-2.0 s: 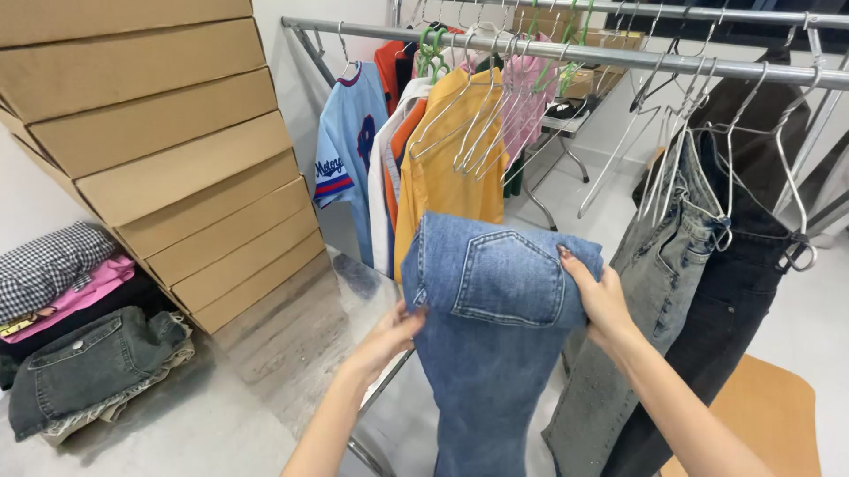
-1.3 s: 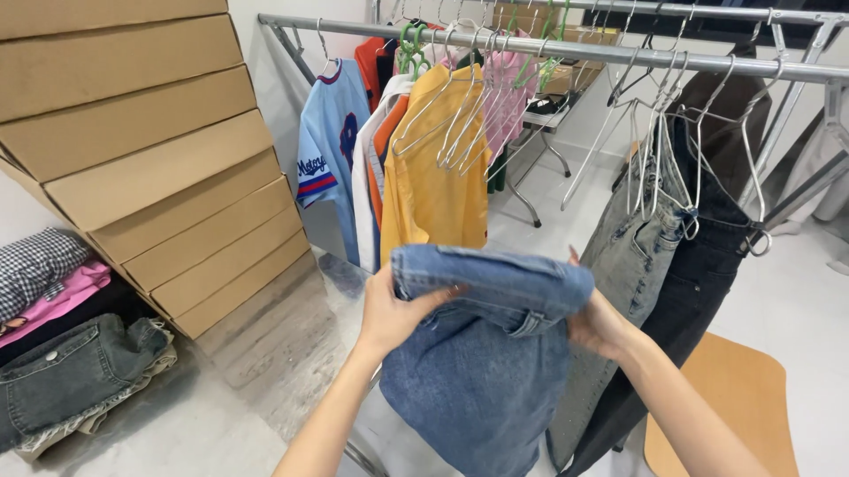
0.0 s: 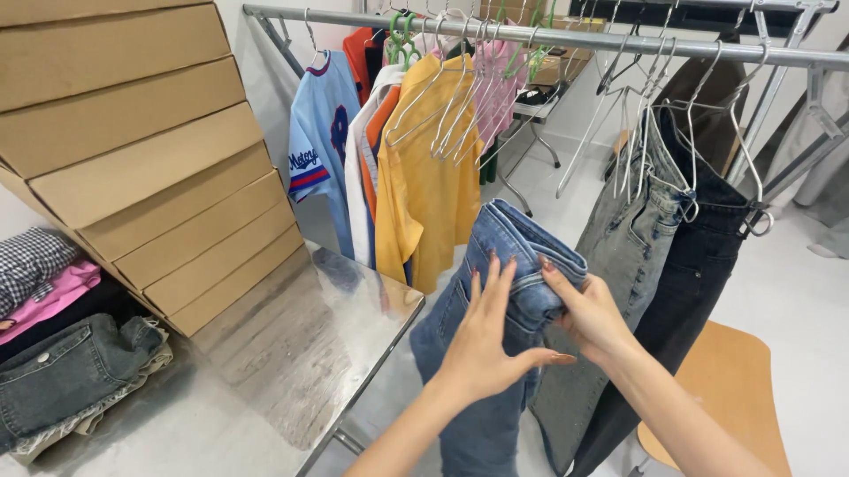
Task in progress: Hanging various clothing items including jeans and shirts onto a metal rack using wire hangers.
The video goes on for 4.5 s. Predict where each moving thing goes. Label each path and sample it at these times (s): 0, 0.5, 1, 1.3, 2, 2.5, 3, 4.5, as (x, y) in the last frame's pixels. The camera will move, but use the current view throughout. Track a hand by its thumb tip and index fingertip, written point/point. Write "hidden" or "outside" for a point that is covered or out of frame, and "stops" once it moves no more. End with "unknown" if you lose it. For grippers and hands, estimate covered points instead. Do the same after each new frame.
blue jeans: (488, 338) (568, 360) (590, 386) (561, 388) (469, 321) (439, 252) (449, 245) (516, 330)
silver wire hanger: hidden hidden hidden hidden hidden (489, 108) (500, 124) (642, 268)
left hand: (557, 358)/(508, 262) (473, 303)/(452, 302) (482, 312)/(477, 313) (426, 277)/(442, 267) (428, 222)/(440, 216) (436, 194)/(446, 177) (444, 198)/(454, 178) (467, 212)/(450, 161)
right hand: (544, 267)/(531, 257) (707, 252)/(688, 266) (746, 264)/(721, 273) (696, 308)/(690, 309) (534, 224)/(535, 238) (464, 131)/(468, 131) (479, 146)/(489, 148) (734, 332)/(680, 308)

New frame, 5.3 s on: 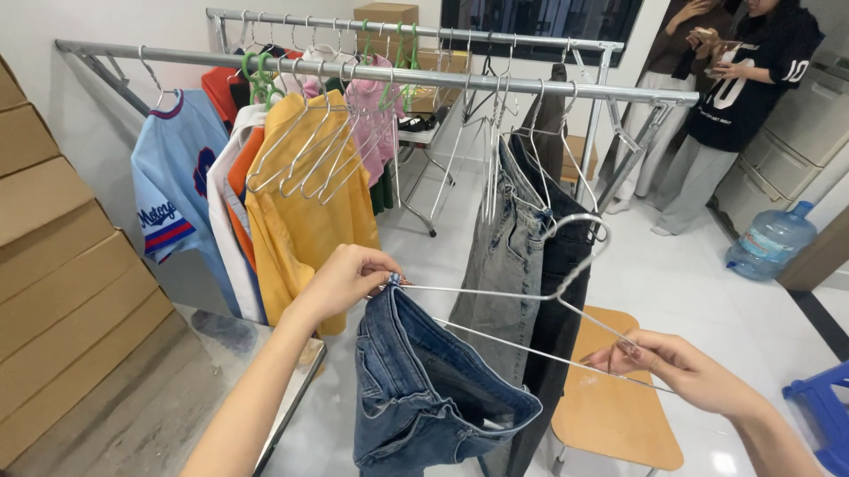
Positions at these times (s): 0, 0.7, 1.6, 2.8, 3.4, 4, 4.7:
blue jeans: (424, 404) (424, 389) (443, 379) (411, 318) (401, 346) (431, 341) (428, 350)
silver wire hanger: (544, 315) (538, 318) (541, 310) (508, 225) (454, 221) (469, 227) (461, 233)
left hand: (385, 277)/(404, 286) (406, 304)/(415, 303) (360, 272)/(408, 255) (359, 182)/(393, 195) (297, 193)/(316, 201) (310, 210)/(335, 220) (302, 224)/(326, 233)
right hand: (631, 348)/(612, 370) (559, 280)/(544, 299) (591, 276)/(563, 298) (528, 300)/(547, 263) (565, 350)/(535, 355) (592, 309)/(601, 291) (572, 294)/(608, 276)

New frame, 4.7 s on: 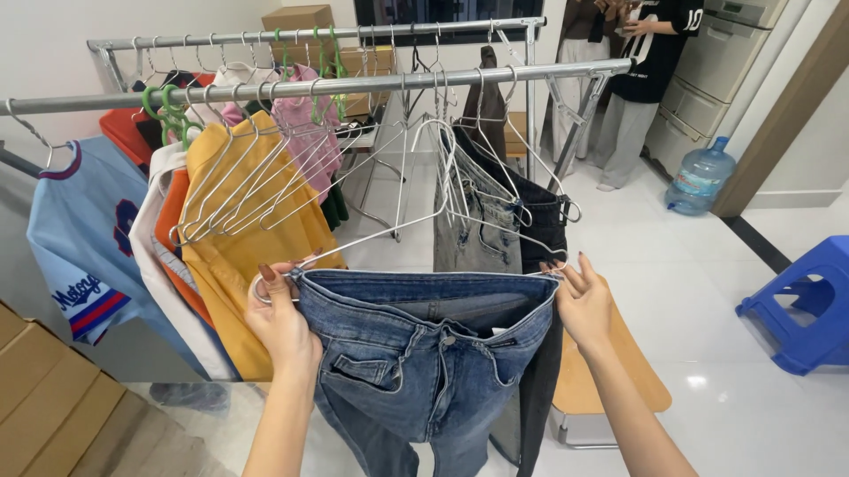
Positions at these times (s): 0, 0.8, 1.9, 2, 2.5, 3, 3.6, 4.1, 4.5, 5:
blue jeans: (424, 371) (423, 380) (507, 420) (523, 424) (566, 429) (528, 383) (490, 306) (481, 278) (476, 282) (484, 285)
silver wire hanger: (431, 242) (390, 248) (542, 298) (556, 301) (575, 302) (527, 260) (502, 185) (492, 160) (488, 164) (495, 162)
bunch of empty wire hangers: (454, 166) (454, 166) (454, 166) (454, 166) (454, 166) (450, 169) (450, 144) (446, 150) (442, 151) (437, 152)
left hand: (259, 271)/(288, 273) (205, 275)/(236, 270) (394, 258)/(411, 263) (410, 260)/(426, 264) (466, 259)/(459, 238) (481, 221)/(487, 207) (460, 209)/(455, 195) (452, 211)/(449, 199) (441, 202)/(437, 190) (432, 203)/(428, 189)
right hand: (551, 279)/(580, 252) (562, 288)/(555, 280) (634, 350)/(593, 340) (642, 351)/(612, 348) (625, 352)/(606, 351) (542, 287)/(527, 281) (510, 203)/(497, 201) (489, 153)/(480, 152) (485, 173)/(477, 173) (494, 175)/(486, 173)

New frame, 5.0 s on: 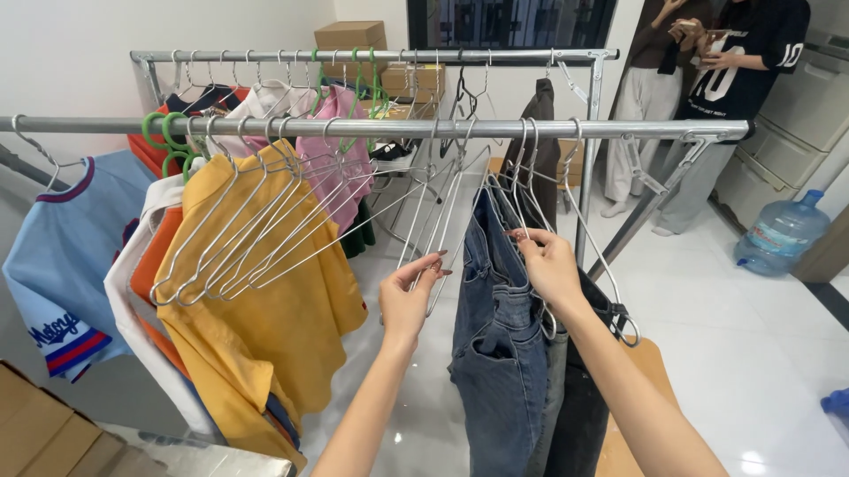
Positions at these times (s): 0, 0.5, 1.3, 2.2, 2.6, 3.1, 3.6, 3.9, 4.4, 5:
bunch of empty wire hangers: (444, 219) (452, 213) (423, 210) (434, 217) (435, 240) stops
left hand: (438, 270)/(437, 252) (449, 272)/(449, 256) (424, 267)/(432, 249) (428, 295)/(416, 264) (387, 348)/(392, 321) outside outside outside outside outside
right hand: (521, 241)/(513, 236) (423, 233)/(465, 205) (432, 219)/(440, 191) (450, 239)/(467, 209) (463, 263)/(469, 222) outside outside outside outside outside

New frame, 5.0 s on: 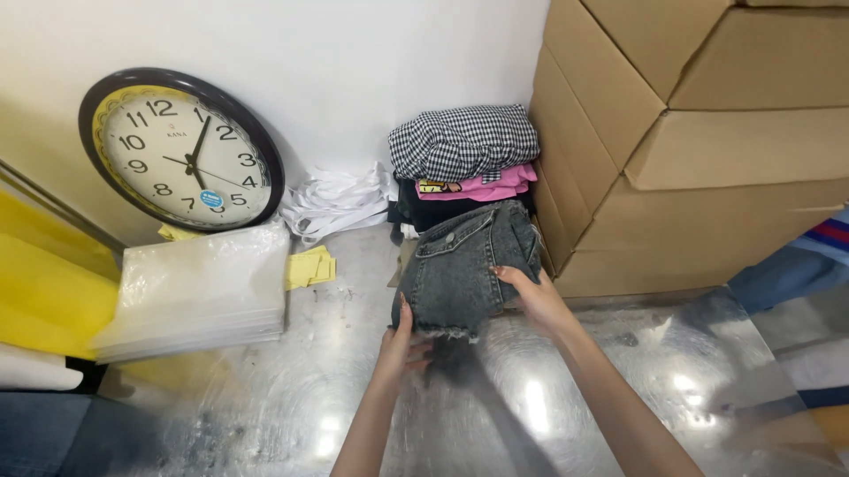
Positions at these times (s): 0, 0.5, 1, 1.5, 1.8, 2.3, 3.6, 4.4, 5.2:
dark gray denim shorts: (464, 272) (514, 419) outside outside hidden outside outside outside outside
left hand: (405, 302)/(413, 318) (432, 346)/(438, 335) outside outside outside outside outside outside outside
right hand: (500, 270)/(512, 266) (605, 449)/(590, 385) outside outside outside outside outside outside outside

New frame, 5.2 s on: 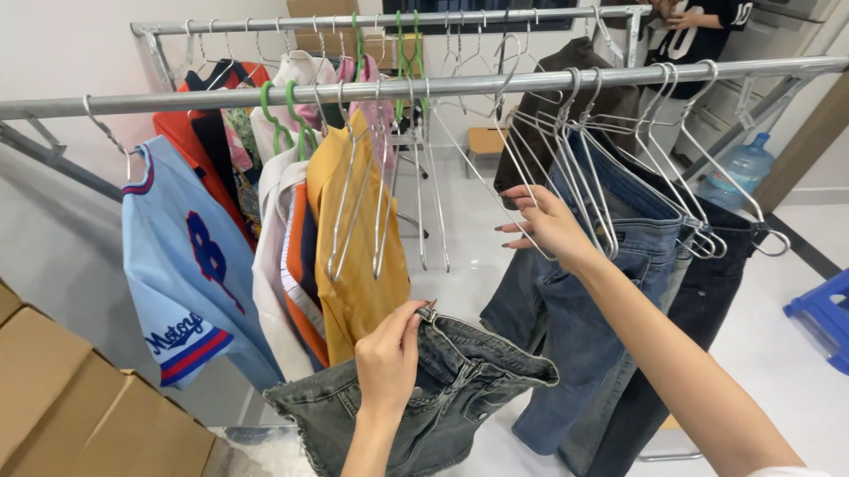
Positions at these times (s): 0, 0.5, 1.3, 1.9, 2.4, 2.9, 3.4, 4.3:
dark gray denim shorts: (424, 391) (504, 394) (531, 460) outside outside (596, 421) (617, 469) (526, 450)
silver wire hanger: (501, 166) (634, 219) (750, 377) (772, 412) (735, 409) (762, 385) (779, 378) (640, 311)
left hand: (415, 315)/(419, 302) (489, 308)/(504, 299) (475, 323)/(495, 318) (538, 382)/(551, 375) (535, 374)/(538, 346) (585, 324)/(605, 314) (585, 302)/(596, 309) (398, 310)/(410, 311)
right hand: (524, 205)/(503, 195) (701, 255)/(647, 256) (825, 397)/(814, 433) (730, 347)/(705, 374) (698, 349)/(696, 389) (713, 316)/(698, 357) (775, 334)/(721, 311) (661, 430)/(659, 423)

